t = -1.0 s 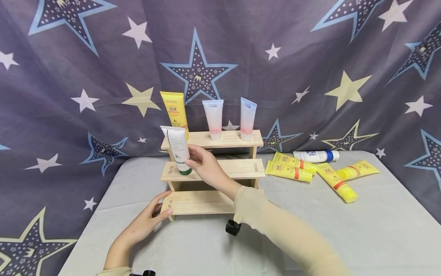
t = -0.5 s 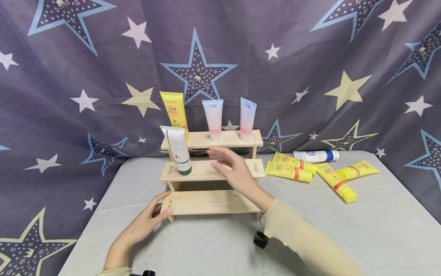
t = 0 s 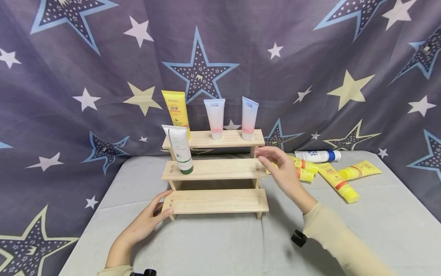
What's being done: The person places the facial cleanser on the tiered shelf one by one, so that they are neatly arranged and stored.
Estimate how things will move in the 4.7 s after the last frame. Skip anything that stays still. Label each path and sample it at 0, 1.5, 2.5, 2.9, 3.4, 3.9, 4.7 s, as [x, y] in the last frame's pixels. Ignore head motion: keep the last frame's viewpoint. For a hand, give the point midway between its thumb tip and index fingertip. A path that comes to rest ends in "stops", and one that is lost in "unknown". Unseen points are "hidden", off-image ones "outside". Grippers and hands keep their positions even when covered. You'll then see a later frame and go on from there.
yellow facial cleanser tube: [303, 175] [283, 172] [284, 176] [288, 176] [293, 174] [280, 166] [243, 154]
right hand: [254, 154] [281, 170] [280, 175] [285, 174] [289, 173] [276, 166] [238, 157]

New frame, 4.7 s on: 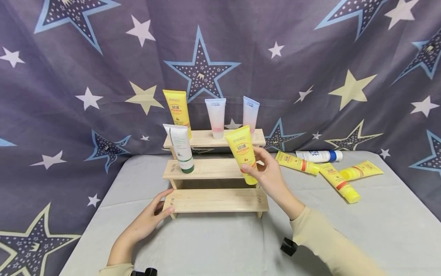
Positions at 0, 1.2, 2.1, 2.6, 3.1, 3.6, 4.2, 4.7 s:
yellow facial cleanser tube: [244, 153] [218, 150] stops
yellow facial cleanser tube: [298, 163] [298, 163] [298, 163] [298, 163] [298, 163] [298, 163] [285, 161] [283, 161]
right hand: [239, 157] [213, 150] [212, 150] [235, 152] [261, 154] [272, 158] [283, 158] [285, 159]

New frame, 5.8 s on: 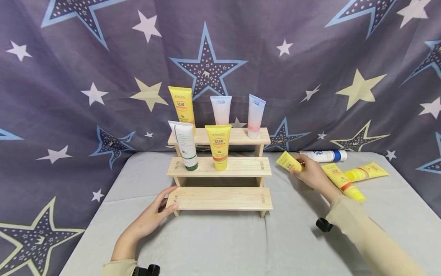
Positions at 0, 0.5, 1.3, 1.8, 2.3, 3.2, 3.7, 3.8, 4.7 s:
yellow facial cleanser tube: [292, 164] [301, 169] [297, 167] [286, 161] [269, 155] [256, 149] stops
right hand: [288, 164] [293, 161] [290, 157] [281, 151] [264, 146] [252, 144] [252, 144] [254, 146] [302, 154]

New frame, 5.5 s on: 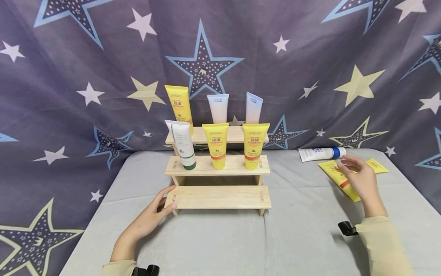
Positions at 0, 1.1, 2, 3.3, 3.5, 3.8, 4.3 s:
yellow facial cleanser tube: [340, 180] [339, 180] [338, 174] [310, 165] [306, 164] [298, 162] [278, 166]
right hand: [335, 160] [337, 175] [333, 170] [306, 159] [302, 158] [297, 157] [282, 162]

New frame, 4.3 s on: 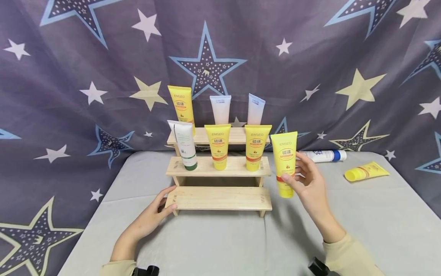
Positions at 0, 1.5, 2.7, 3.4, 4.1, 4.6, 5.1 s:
yellow facial cleanser tube: [285, 163] [205, 175] [185, 181] stops
right hand: [283, 164] [203, 175] [181, 180] [181, 182] [209, 186] [251, 179] [284, 173]

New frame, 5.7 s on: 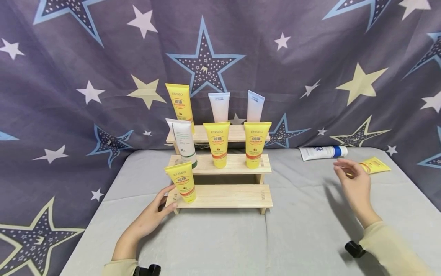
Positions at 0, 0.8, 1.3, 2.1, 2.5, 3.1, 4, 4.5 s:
yellow facial cleanser tube: [373, 166] [363, 168] [364, 167] [365, 167] [370, 167] [359, 171] [329, 180] [304, 179]
right hand: [330, 163] [364, 163] [367, 163] [362, 168] [371, 165] unknown

